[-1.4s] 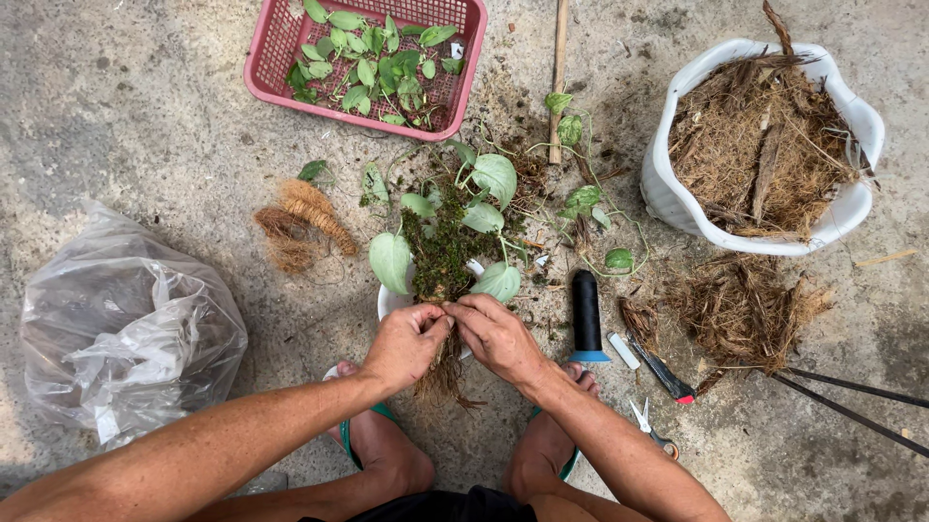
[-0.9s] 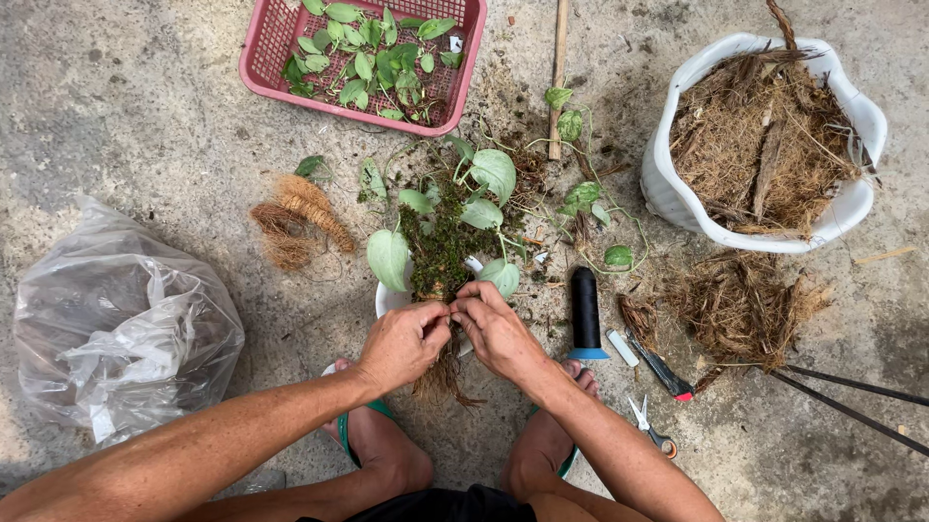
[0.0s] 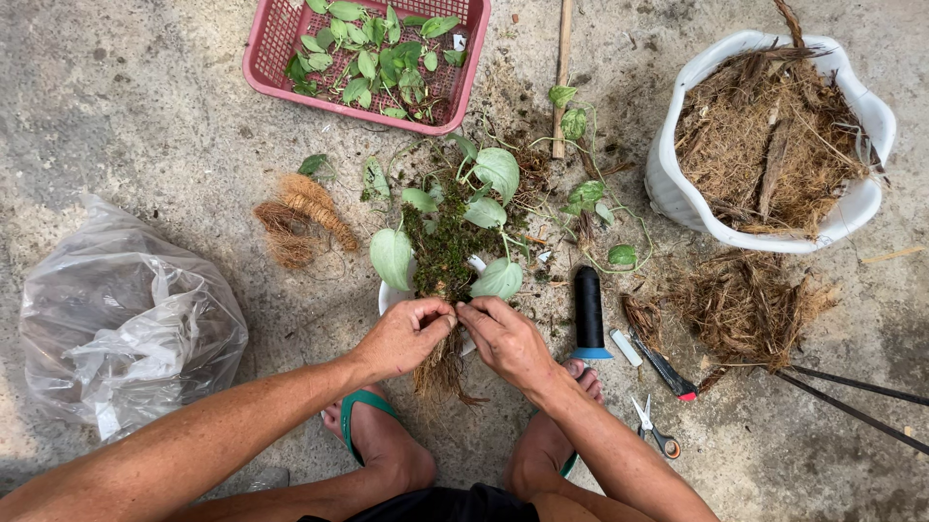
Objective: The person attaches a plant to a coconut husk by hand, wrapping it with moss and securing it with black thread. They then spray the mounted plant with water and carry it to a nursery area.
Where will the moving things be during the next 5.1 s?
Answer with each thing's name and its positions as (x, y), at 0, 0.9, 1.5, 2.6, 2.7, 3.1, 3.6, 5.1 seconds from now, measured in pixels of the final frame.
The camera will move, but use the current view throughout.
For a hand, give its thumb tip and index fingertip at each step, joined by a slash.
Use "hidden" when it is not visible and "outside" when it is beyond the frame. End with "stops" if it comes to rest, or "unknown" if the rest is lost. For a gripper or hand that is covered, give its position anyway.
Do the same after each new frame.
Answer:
left hand: (452, 322)/(454, 331) (436, 306)/(439, 315) (456, 319)/(460, 324) (449, 321)/(445, 321) (448, 319)/(443, 319) (448, 328)/(449, 324) (450, 326)/(453, 321) (443, 318)/(409, 300)
right hand: (467, 328)/(461, 310) (478, 337)/(477, 341) (475, 318)/(464, 302) (458, 327)/(455, 305) (458, 325)/(457, 306) (463, 321)/(460, 307) (461, 330)/(461, 321) (470, 337)/(477, 324)

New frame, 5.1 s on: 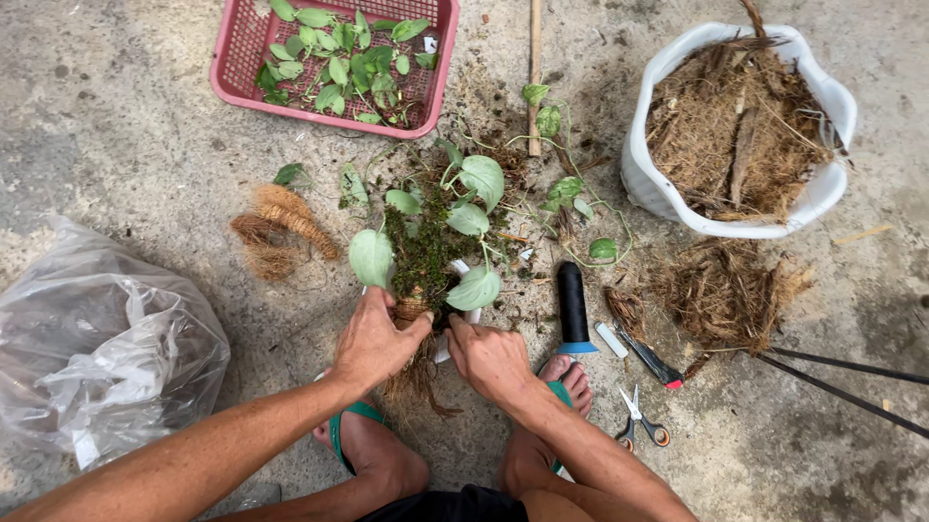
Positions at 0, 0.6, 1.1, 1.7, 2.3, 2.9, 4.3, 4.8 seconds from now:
moss-wrapped plant on coconut husk: (422, 257) (424, 256) (390, 216) (82, 133) (123, 225) outside outside outside
left hand: (424, 322)/(389, 306) (439, 316)/(391, 298) (404, 301)/(371, 262) (192, 233)/(163, 193) (178, 274)/(162, 239) outside outside outside
right hand: (452, 338)/(459, 326) (562, 315)/(603, 289) (596, 296)/(614, 268) (464, 195)/(462, 177) (339, 283)/(335, 273) (285, 204)/(291, 198) outside outside

